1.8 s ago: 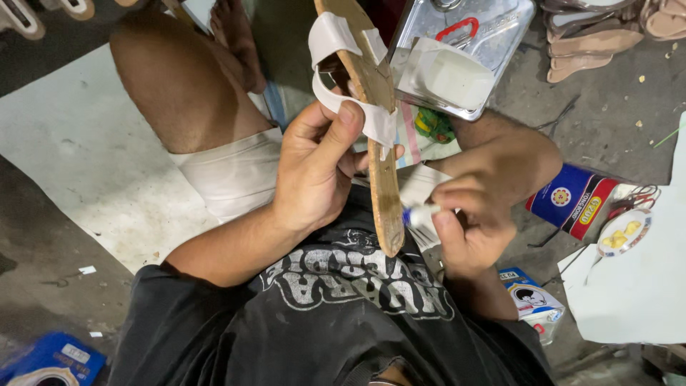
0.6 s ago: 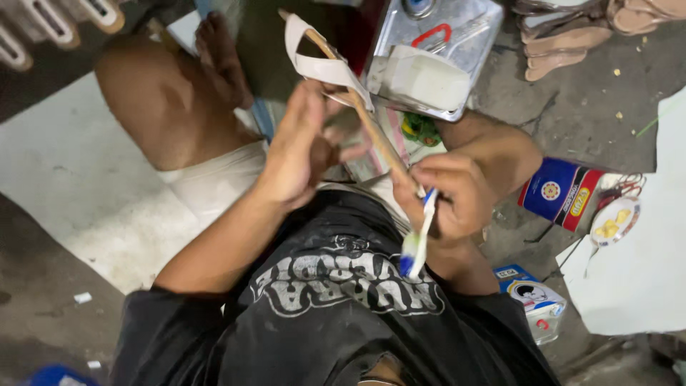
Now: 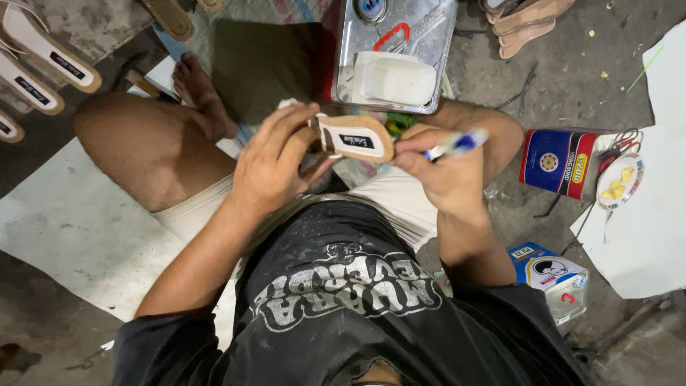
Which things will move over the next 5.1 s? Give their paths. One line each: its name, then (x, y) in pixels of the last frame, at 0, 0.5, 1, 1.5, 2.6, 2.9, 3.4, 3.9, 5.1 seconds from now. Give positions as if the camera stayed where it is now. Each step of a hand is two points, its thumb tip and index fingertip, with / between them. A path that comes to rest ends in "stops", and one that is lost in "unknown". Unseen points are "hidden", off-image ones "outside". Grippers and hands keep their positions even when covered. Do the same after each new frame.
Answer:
tan sandal with white straps: (338, 136) (315, 138) (313, 144) (321, 147) (345, 157) (356, 152) (337, 160) (327, 157) (284, 135)
white and blue toothbrush: (450, 147) (431, 80) (410, 159) (366, 189) (375, 152) (388, 143) (398, 83) (381, 140) (377, 132)
left hand: (331, 157)/(314, 129) (328, 159)/(301, 128) (321, 150)/(298, 166) (330, 149)/(316, 166) (351, 202)/(334, 143) (354, 213)/(342, 136) (314, 209)/(330, 137) (306, 194)/(323, 118) (251, 139)/(287, 130)
right hand: (396, 155)/(402, 144) (417, 83)/(414, 73) (415, 165)/(412, 153) (372, 190)/(370, 178) (380, 160)/(387, 146) (393, 150)/(400, 135) (400, 104)/(408, 89) (389, 140)/(393, 132) (389, 138)/(391, 126)

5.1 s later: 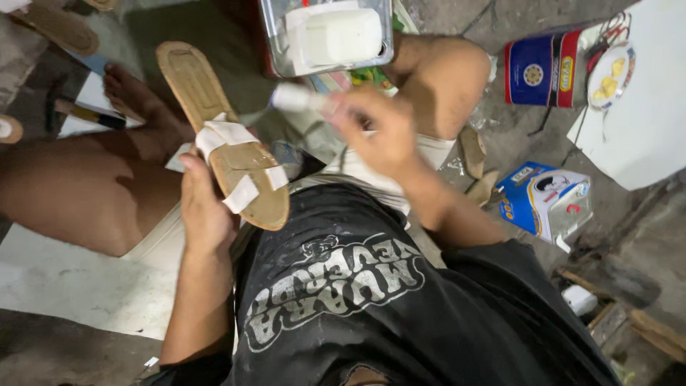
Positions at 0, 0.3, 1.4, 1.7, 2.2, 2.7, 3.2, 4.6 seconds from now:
tan sandal with white straps: (222, 137) (235, 140) (251, 134) (261, 135) (266, 131) (246, 128) (246, 152) outside
white and blue toothbrush: (322, 105) (376, 27) (324, 167) (319, 138) (328, 173) (327, 182) (335, 22) outside
left hand: (183, 154)/(225, 128) (207, 149)/(243, 136) (241, 164)/(274, 161) (249, 166)/(282, 167) (249, 159)/(280, 164) (221, 151)/(263, 147) (287, 188)/(241, 112) outside
right hand: (337, 108)/(335, 94) (354, 31)/(348, 23) (330, 159)/(327, 153) (332, 139)/(328, 131) (334, 164)/(330, 163) (342, 177)/(340, 176) (341, 96)/(314, 60) outside

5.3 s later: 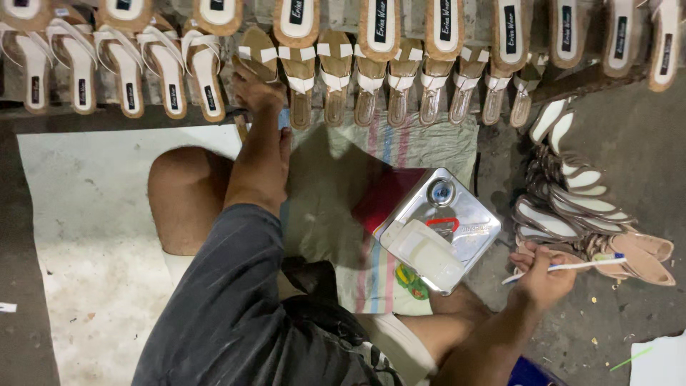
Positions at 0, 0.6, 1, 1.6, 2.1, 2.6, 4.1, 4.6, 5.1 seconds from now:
tan sandal with white straps: (258, 64) (308, 117) stops
white and blue toothbrush: (568, 267) (584, 289) (529, 254) (446, 344) (508, 351) (430, 341) (438, 355) (439, 366) (433, 375)
tan sandal with white straps: (205, 71) (254, 52) (298, 63) (369, 80) (483, 240) (404, 254) (386, 284) (383, 282) (386, 302)
left hand: (285, 77)/(228, 49) (251, 89)/(230, 59) (202, 94)/(171, 73) (354, 139)/(344, 111) (439, 337)/(438, 297) (386, 281)/(408, 262) (409, 360)/(427, 340) (410, 364)/(427, 345) (410, 378)/(432, 351)
right hand: (545, 245)/(559, 251) (571, 270)/(572, 273) (499, 254)/(516, 244) (419, 324)/(422, 322) (470, 328)/(480, 311) (404, 341)/(399, 321) (443, 370)/(447, 356) (441, 376)/(448, 368) (435, 379)/(444, 374)

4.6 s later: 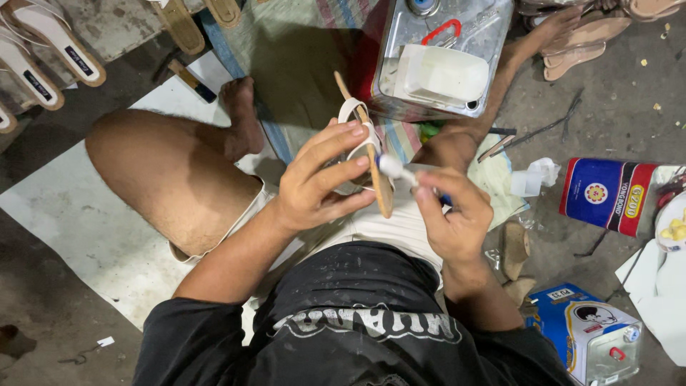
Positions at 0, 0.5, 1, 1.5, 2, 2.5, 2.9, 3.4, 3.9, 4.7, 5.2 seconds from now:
white and blue toothbrush: (414, 180) (407, 191) (410, 185) (414, 178) (411, 172) (413, 181) (421, 174) (407, 169) (427, 181) (412, 145) (421, 161)
tan sandal with white straps: (366, 147) (373, 162) (378, 176) (370, 197) (368, 196) (368, 194) (369, 187) (354, 197) (363, 119) (367, 162) (370, 158)
left hand: (376, 192)/(364, 159) (376, 203)/(360, 159) (373, 218)/(371, 149) (360, 218)/(377, 140) (351, 196)/(377, 135) (341, 169)/(372, 124) (341, 167)/(366, 116) (316, 167)/(360, 127) (302, 138)/(337, 112) (347, 170)/(373, 148) (351, 173)/(370, 158)
right hand: (421, 188)/(423, 176) (413, 194)/(416, 183) (418, 188)/(420, 178) (426, 184)/(425, 174) (422, 169)/(421, 163) (426, 174)/(421, 173) (436, 174)/(430, 169) (425, 179)/(421, 166) (385, 207)/(382, 183) (423, 148)/(424, 142) (431, 163)/(430, 156)

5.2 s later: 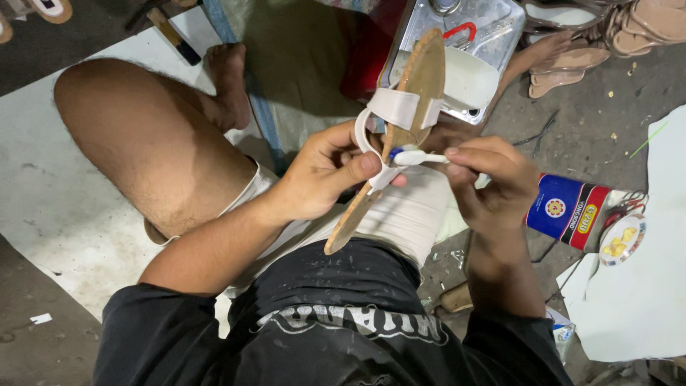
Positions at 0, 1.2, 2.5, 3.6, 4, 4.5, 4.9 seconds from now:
white and blue toothbrush: (439, 159) (447, 142) (508, 120) (426, 164) (419, 183) (419, 177) (407, 210)
tan sandal with white straps: (392, 148) (390, 158) (362, 127) (387, 155) (378, 140) (376, 135) (374, 136)
left hand: (371, 161)/(390, 148) (375, 170)/(395, 154) (346, 111)/(369, 108) (370, 151)/(390, 147) (363, 142)/(381, 134) (362, 132)/(381, 124) (356, 124)/(376, 116)
right hand: (448, 162)/(451, 155) (461, 151)/(464, 141) (482, 113)/(485, 107) (432, 172)/(438, 163) (424, 190)/(428, 181) (423, 182)/(428, 174) (413, 209)/(420, 202)

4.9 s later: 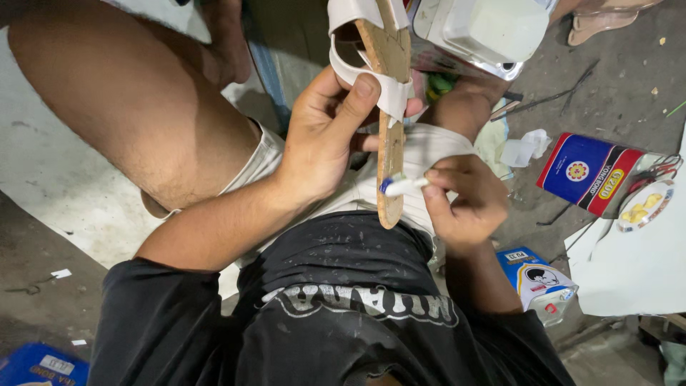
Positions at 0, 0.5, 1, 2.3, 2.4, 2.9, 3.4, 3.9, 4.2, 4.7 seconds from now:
white and blue toothbrush: (422, 182) (486, 201) (511, 83) (402, 155) (400, 165) (408, 183) (423, 163) (471, 101) (460, 119) (438, 151)
tan sandal with white straps: (388, 96) (424, 71) (411, 88) (376, 127) (373, 126) (371, 118) (394, 129) (404, 157) (406, 162) (403, 153)
left hand: (365, 83)/(390, 71) (395, 113)/(395, 86) (382, 128)/(367, 87) (375, 141)/(366, 142) (373, 137)/(366, 137) (376, 126)/(368, 113) (392, 173)/(392, 106) (375, 203)/(406, 131) (381, 204)/(411, 126) (377, 190)/(407, 109)
right hand: (430, 181)/(439, 174) (457, 156)/(484, 155) (517, 85)/(525, 68) (404, 164)/(406, 151) (405, 171)/(408, 157) (411, 186)/(413, 175) (426, 163)/(432, 151) (471, 112)/(482, 96) (462, 126)/(468, 112) (439, 154)/(448, 142)

